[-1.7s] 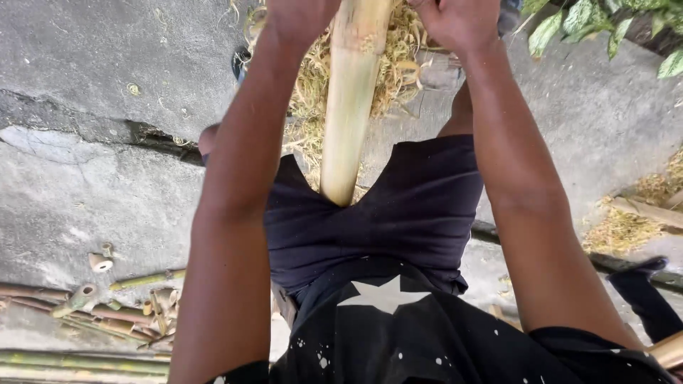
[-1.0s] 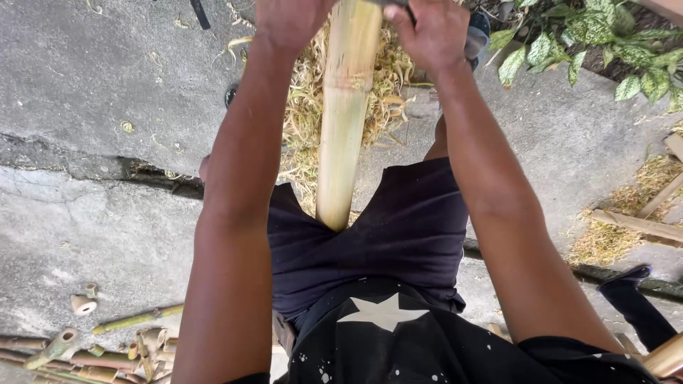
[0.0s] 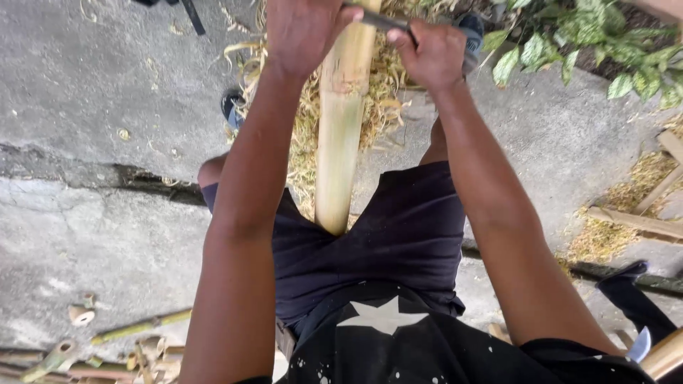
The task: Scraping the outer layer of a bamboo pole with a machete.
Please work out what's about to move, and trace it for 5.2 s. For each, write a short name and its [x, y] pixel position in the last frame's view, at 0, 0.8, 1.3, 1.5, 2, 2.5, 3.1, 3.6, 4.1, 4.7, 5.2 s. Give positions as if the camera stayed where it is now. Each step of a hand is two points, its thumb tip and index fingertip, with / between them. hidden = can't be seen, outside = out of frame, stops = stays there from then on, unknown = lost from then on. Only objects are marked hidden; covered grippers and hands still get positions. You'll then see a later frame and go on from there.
machete with a long dark blade: [376, 20] [354, 100] [360, 28] [356, 71] [358, 26] [359, 7] [357, 5] [351, 57] [358, 65] [351, 59] [350, 40]
left hand: [358, 20]/[332, 12] [307, 100]/[294, 93] unknown
right hand: [391, 41]/[410, 57] [400, 104]/[406, 96] [429, 43]/[437, 49] [424, 72]/[436, 76] [432, 42]/[445, 37] [429, 21]/[444, 23] [429, 22]/[443, 29] [422, 65]/[436, 56] [426, 62]/[441, 60] [421, 77]/[436, 71] [423, 55]/[439, 52]

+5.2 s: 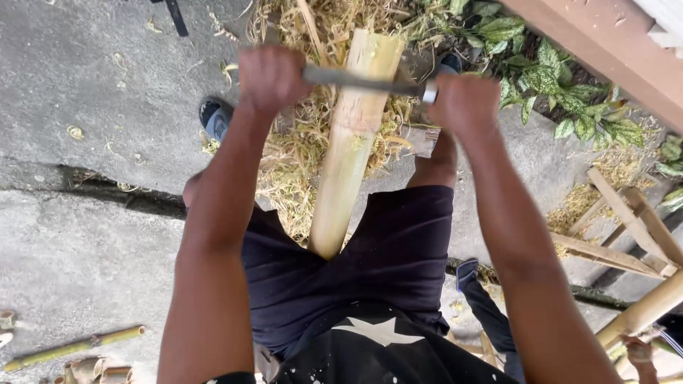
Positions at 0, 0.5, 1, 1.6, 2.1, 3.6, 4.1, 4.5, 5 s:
machete with a long dark blade: [365, 83] [375, 61] [368, 68] [363, 78] [362, 57] [366, 153] [374, 66] [371, 79] [363, 155]
left hand: [319, 67]/[290, 86] [316, 38]/[303, 55] [310, 45]/[292, 68] [304, 55]/[289, 75] [301, 42]/[289, 57] [306, 143]/[303, 142] unknown
right hand: [430, 106]/[445, 105] [439, 82]/[452, 81] [434, 88]/[451, 88] [432, 97]/[445, 97] [427, 79]/[435, 77] [401, 163]/[417, 150] [397, 80]/[416, 89] [394, 97]/[414, 98] [381, 162]/[404, 168]

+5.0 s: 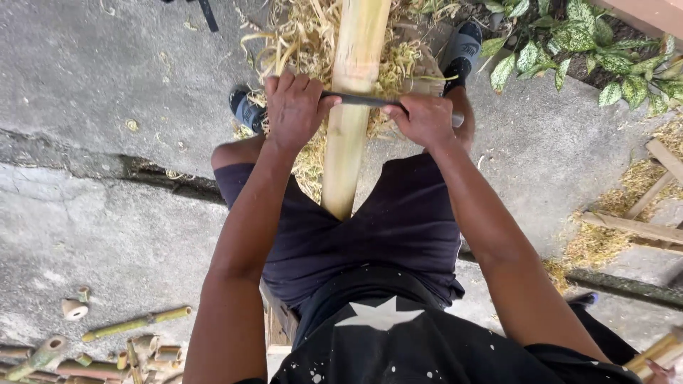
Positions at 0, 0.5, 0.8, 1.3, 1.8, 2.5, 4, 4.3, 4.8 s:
machete with a long dark blade: [362, 100] outside [362, 81] [368, 21] [363, 126] [366, 60] [362, 33] [369, 3] [369, 38]
left hand: [343, 99]/[317, 94] outside [344, 80]/[314, 79] [348, 20]/[319, 15] [341, 122]/[320, 120] [305, 50]/[300, 19] [297, 30]/[288, 2] [299, 18]/outside [309, 31]/[297, 2]
right hand: [383, 109]/[410, 115] [395, 12]/[419, 24] [385, 94]/[410, 103] [394, 37]/[421, 49] [386, 131]/[408, 135] [424, 78]/[442, 79] [440, 24]/[452, 23] [442, 10]/outside [450, 40]/[460, 36]

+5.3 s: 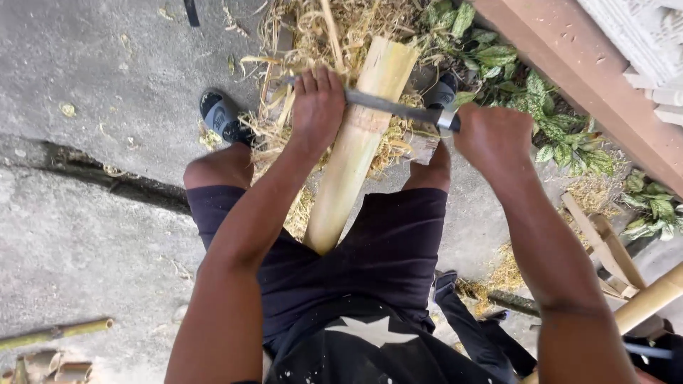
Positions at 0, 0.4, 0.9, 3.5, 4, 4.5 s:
machete with a long dark blade: [397, 109] [396, 108] [391, 100] [404, 72] [376, 133] [357, 174]
left hand: [334, 85]/[326, 64] [333, 76]/[324, 57] [327, 70]/[324, 42] [350, 53]/[340, 52] [341, 104]/[325, 113] [321, 148]/[311, 153]
right hand: [467, 118]/[471, 123] [462, 113]/[470, 117] [451, 120]/[461, 119] [456, 94]/[464, 98] [416, 147]/[427, 145] [399, 182]/[408, 183]

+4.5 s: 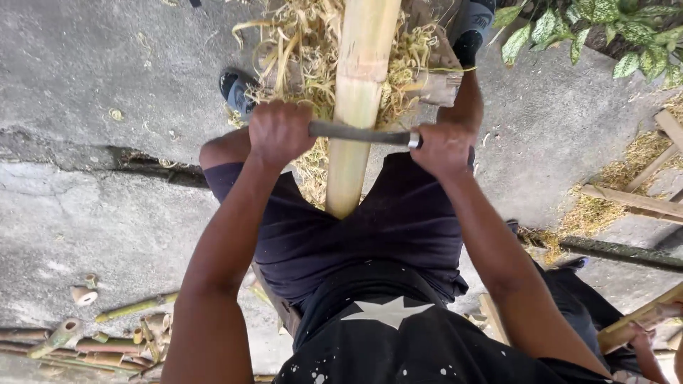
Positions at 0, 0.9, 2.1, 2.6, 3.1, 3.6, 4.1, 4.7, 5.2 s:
machete with a long dark blade: [360, 134] [361, 50] [363, 31] [352, 144] [353, 135] [358, 122] [359, 115] [361, 64] [360, 80]
left hand: [308, 114]/[298, 121] [296, 38]/[287, 44] unknown
right hand: [414, 134]/[425, 133] [420, 59]/[434, 62] [430, 47]/[441, 45] [407, 142]/[413, 138] [403, 144]/[412, 145] [387, 94]/[400, 100] [387, 87]/[405, 93] [406, 40]/[411, 43] [406, 64]/[418, 69]

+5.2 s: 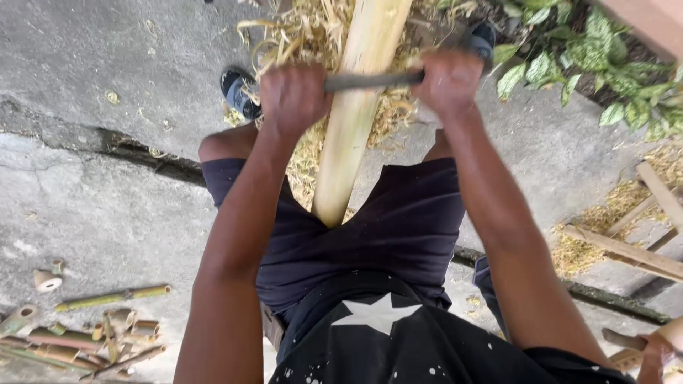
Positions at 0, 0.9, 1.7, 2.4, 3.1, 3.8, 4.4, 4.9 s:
machete with a long dark blade: [370, 80] [378, 35] [362, 89] [357, 150] [373, 42] [367, 111] [372, 139] [383, 81]
left hand: [326, 82]/[312, 95] [329, 39]/[317, 41] [317, 89]/[305, 98] [322, 145]/[310, 146] [319, 42]/[313, 40] [328, 104]/[317, 106] [335, 133]/[327, 127] [348, 75]/[329, 71]
right hand: [416, 70]/[427, 76] [428, 29]/[436, 31] [408, 86]/[418, 89] [396, 147]/[402, 147] [424, 44]/[428, 42] [408, 109]/[411, 107] [403, 140]/[406, 141] [416, 90]/[418, 91]

